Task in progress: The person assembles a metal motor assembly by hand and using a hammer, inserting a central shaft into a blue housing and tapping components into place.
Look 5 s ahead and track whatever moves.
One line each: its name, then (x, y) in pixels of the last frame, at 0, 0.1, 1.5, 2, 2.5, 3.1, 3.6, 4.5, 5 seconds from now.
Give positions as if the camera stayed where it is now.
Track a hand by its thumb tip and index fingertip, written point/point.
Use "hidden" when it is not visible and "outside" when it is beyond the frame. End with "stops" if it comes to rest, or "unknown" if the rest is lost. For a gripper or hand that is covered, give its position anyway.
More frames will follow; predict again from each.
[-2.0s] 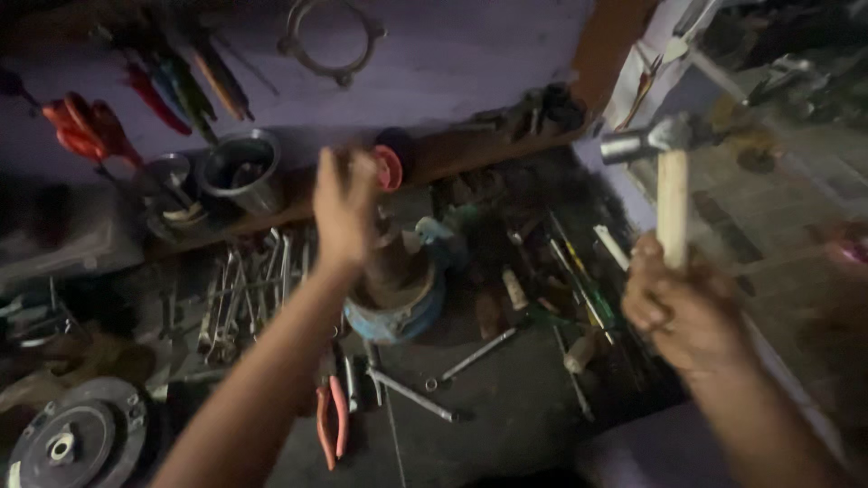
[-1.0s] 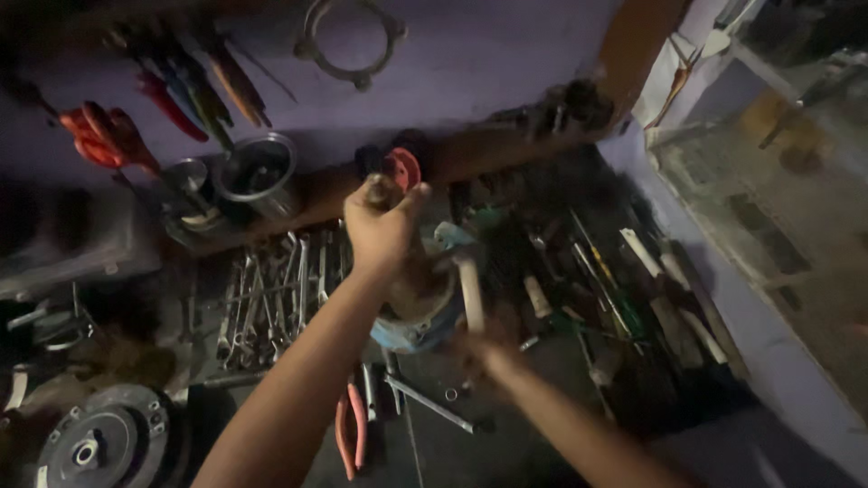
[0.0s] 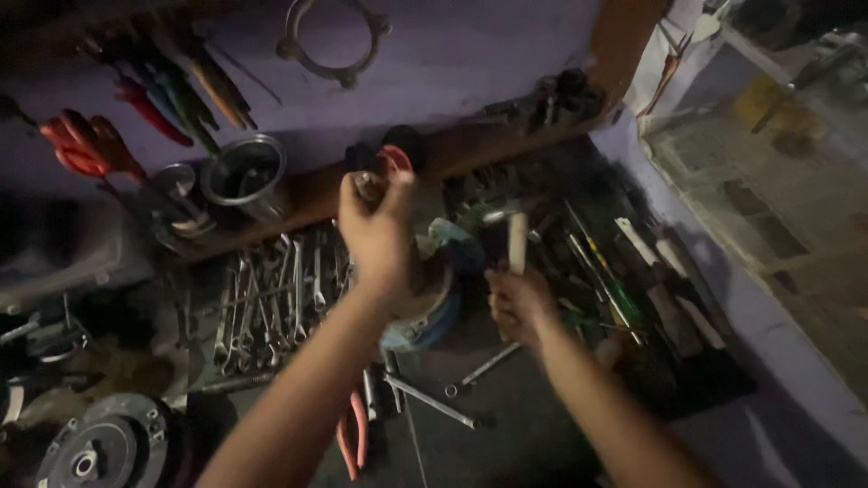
hammer with pale wooden handle: (517, 253) (472, 281) (583, 287) stops
brown sandpaper piece: (508, 327) (508, 327) (508, 327) (507, 307) (430, 280) (424, 279) (421, 270) (425, 273) (428, 275)
left hand: (403, 174)/(387, 193) (416, 185)/(397, 202) (398, 170)/(377, 175) (402, 168)/(379, 186) (403, 185)/(376, 184) (415, 209)/(380, 191) (408, 181)/(386, 185) (427, 203)/(379, 191) (419, 198)/(386, 204)
right hand: (488, 278)/(492, 281) (475, 306)/(481, 306) (548, 308)/(551, 292) (503, 320)/(512, 286) (420, 287)/(423, 242) (430, 268)/(443, 256) (407, 275)/(414, 257) (405, 277)/(416, 236) (423, 294)/(412, 239)

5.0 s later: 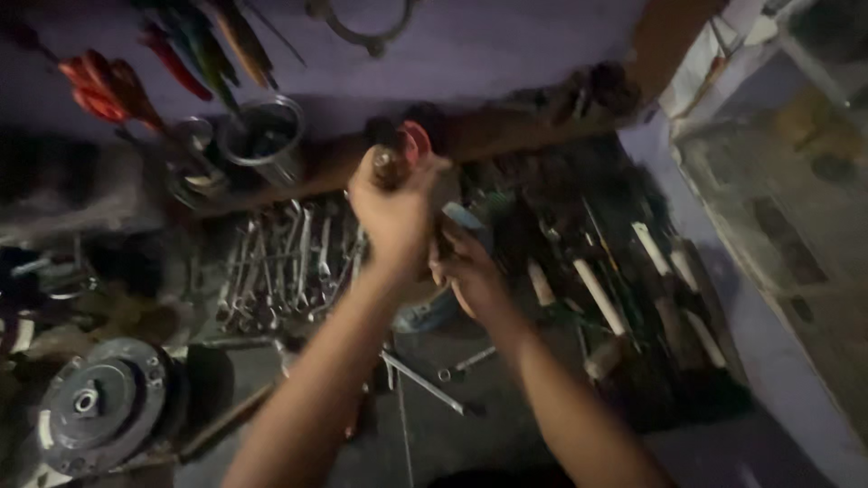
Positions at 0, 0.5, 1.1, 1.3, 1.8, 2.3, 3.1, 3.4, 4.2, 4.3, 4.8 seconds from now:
metal rotor with shaft: (411, 237) (404, 215) (412, 232) (407, 214) (406, 227) (406, 230) (404, 223) (403, 220) (405, 217) (410, 230) (406, 227)
brown sandpaper piece: (441, 247) (438, 247) (436, 248) (436, 249) (427, 245) (422, 231) (410, 244) (409, 239) (408, 225) hidden hidden
left hand: (441, 167)/(407, 168) (419, 127)/(406, 153) (420, 140)/(416, 167) (415, 119)/(405, 152) (419, 128)/(399, 148) (421, 138)/(400, 166) (421, 147)/(401, 152) (421, 148)/(410, 148) (422, 164)/(400, 165) (429, 167)/(407, 165) (428, 171)/(401, 163)
right hand: (434, 267)/(429, 210) (427, 286)/(422, 206) (419, 280)/(419, 203) (424, 290)/(424, 213) (437, 266)/(426, 204) (406, 244)/(425, 202) (379, 259)/(408, 202) (386, 254)/(417, 201) (383, 249)/(398, 196) (385, 246)/(392, 202) (390, 256)/(396, 209)

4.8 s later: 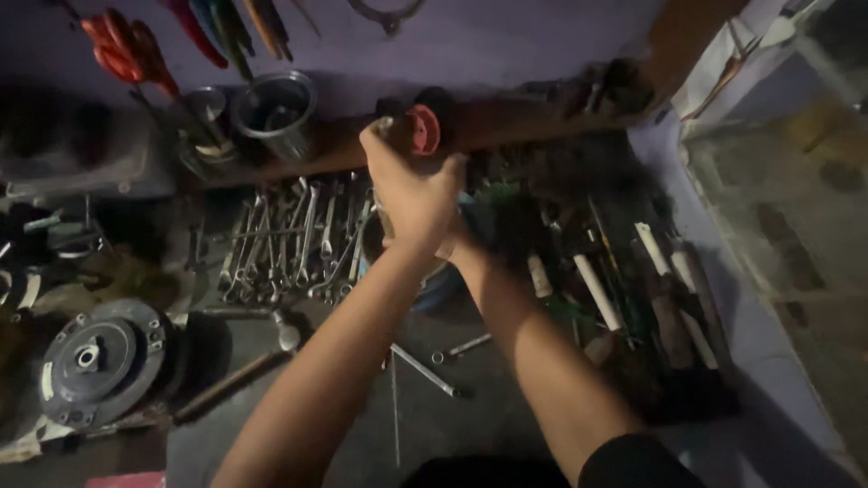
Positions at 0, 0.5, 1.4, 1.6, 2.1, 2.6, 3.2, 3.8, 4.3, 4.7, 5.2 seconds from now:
left hand: (433, 146)/(407, 136) (431, 129)/(401, 124) (433, 132)/(423, 133) (427, 131)/(409, 131) (430, 135)/(419, 144) (423, 143)/(404, 145) (420, 124)/(407, 148) (423, 130)/(414, 138) stops
right hand: (391, 233)/(400, 189) (394, 240)/(403, 207) (397, 245)/(409, 206) (391, 242)/(406, 196) (390, 240)/(413, 204) (392, 244)/(408, 201) (392, 244)/(406, 204) (394, 233)/(408, 194) (386, 234)/(395, 206) (391, 232)/(399, 203) (390, 242)/(396, 215)

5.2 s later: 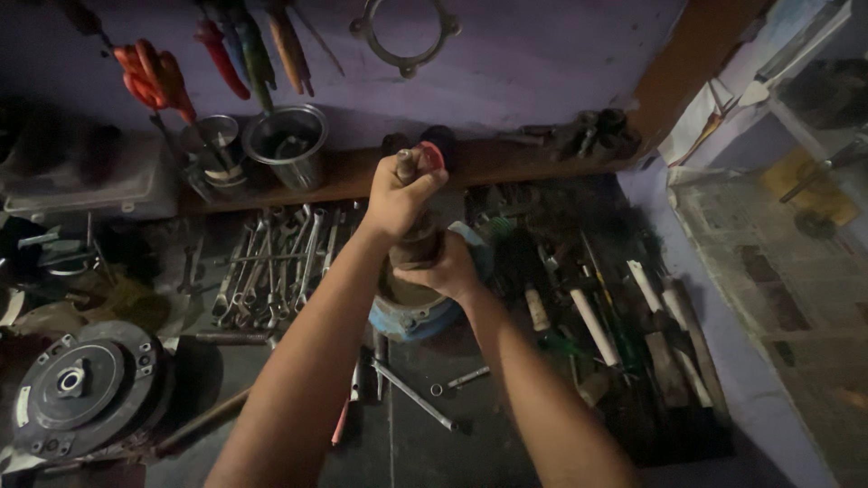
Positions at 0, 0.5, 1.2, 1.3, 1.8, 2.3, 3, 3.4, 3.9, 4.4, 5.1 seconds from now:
brown sandpaper piece: (422, 255) (422, 255) (421, 256) (419, 252) (416, 254) (427, 252) (418, 253) (420, 250) (428, 250) (436, 247) (442, 255)
left hand: (442, 176)/(418, 186) (432, 247)/(389, 196) (375, 390)/(325, 346) (373, 395)/(324, 347) (371, 332)/(315, 290) (450, 181)/(413, 164) (441, 169)/(416, 184) stops
right hand: (399, 276)/(406, 249) (403, 267)/(409, 239) (399, 272)/(406, 243) (396, 271)/(406, 240) (395, 272)/(405, 244) (396, 269)/(408, 242) (392, 273)/(410, 221) (392, 275)/(415, 210) (389, 273)/(438, 203) (397, 265)/(457, 209) (430, 272)/(435, 225)

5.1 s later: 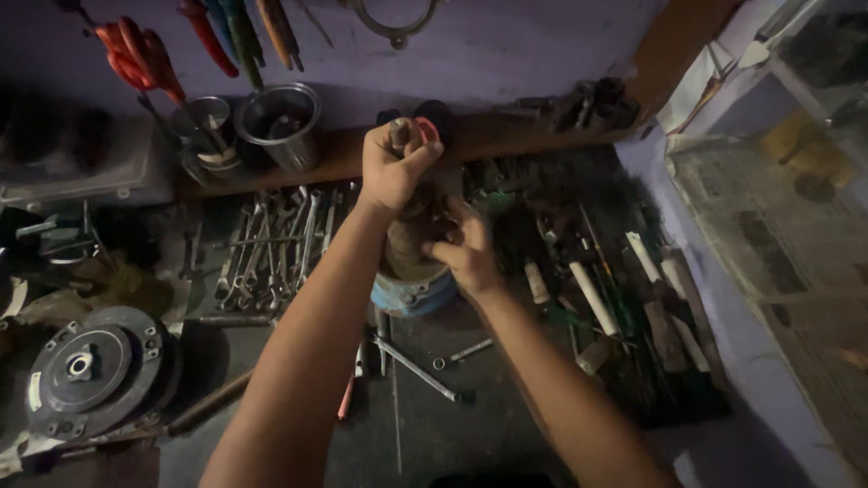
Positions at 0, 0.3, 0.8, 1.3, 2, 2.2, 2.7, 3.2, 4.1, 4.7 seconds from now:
brown sandpaper piece: (441, 228) (447, 220) (438, 230) (437, 240) (425, 242) (425, 225) (425, 226) (423, 235) hidden hidden
left hand: (440, 146)/(411, 158) (438, 147)/(410, 160) (440, 145)/(414, 155) (439, 150)/(416, 161) (439, 151)/(422, 157) (434, 148)/(416, 158) (429, 132)/(419, 142) (427, 136)/(413, 151) (407, 173)/(404, 144) (430, 101)/(423, 139)
right hand: (430, 245)/(433, 198) (462, 207)/(448, 196) (409, 237)/(423, 197) (428, 237)/(426, 214) (404, 262)/(422, 230) (402, 243)/(418, 217) (398, 242)/(411, 216) (396, 259)/(417, 222) (400, 262)/(414, 211) (393, 243)/(418, 184)

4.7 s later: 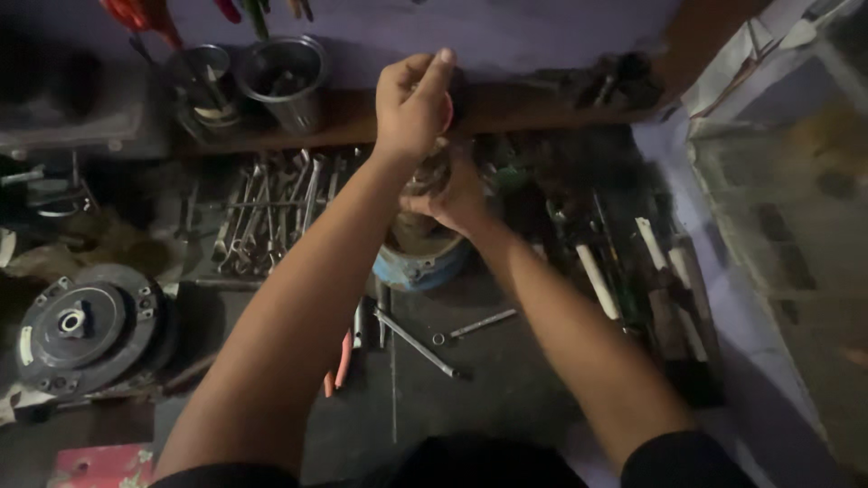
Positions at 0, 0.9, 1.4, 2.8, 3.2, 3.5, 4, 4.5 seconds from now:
brown sandpaper piece: hidden hidden hidden (435, 215) (436, 211) (453, 192) (436, 190) (437, 199)
left hand: (451, 48)/(440, 92) (452, 67)/(426, 103) (455, 84)/(436, 114) (439, 50)/(438, 82) (438, 53)/(429, 88) (438, 54)/(434, 88) (437, 56)/(426, 91) (436, 54)/(423, 92)
right hand: (401, 206)/(429, 145) (395, 211)/(425, 150) (390, 205)/(418, 158) (412, 246)/(438, 169) (431, 222)/(433, 191) (426, 202)/(446, 193) (406, 206)/(417, 179) (411, 216)/(426, 179)

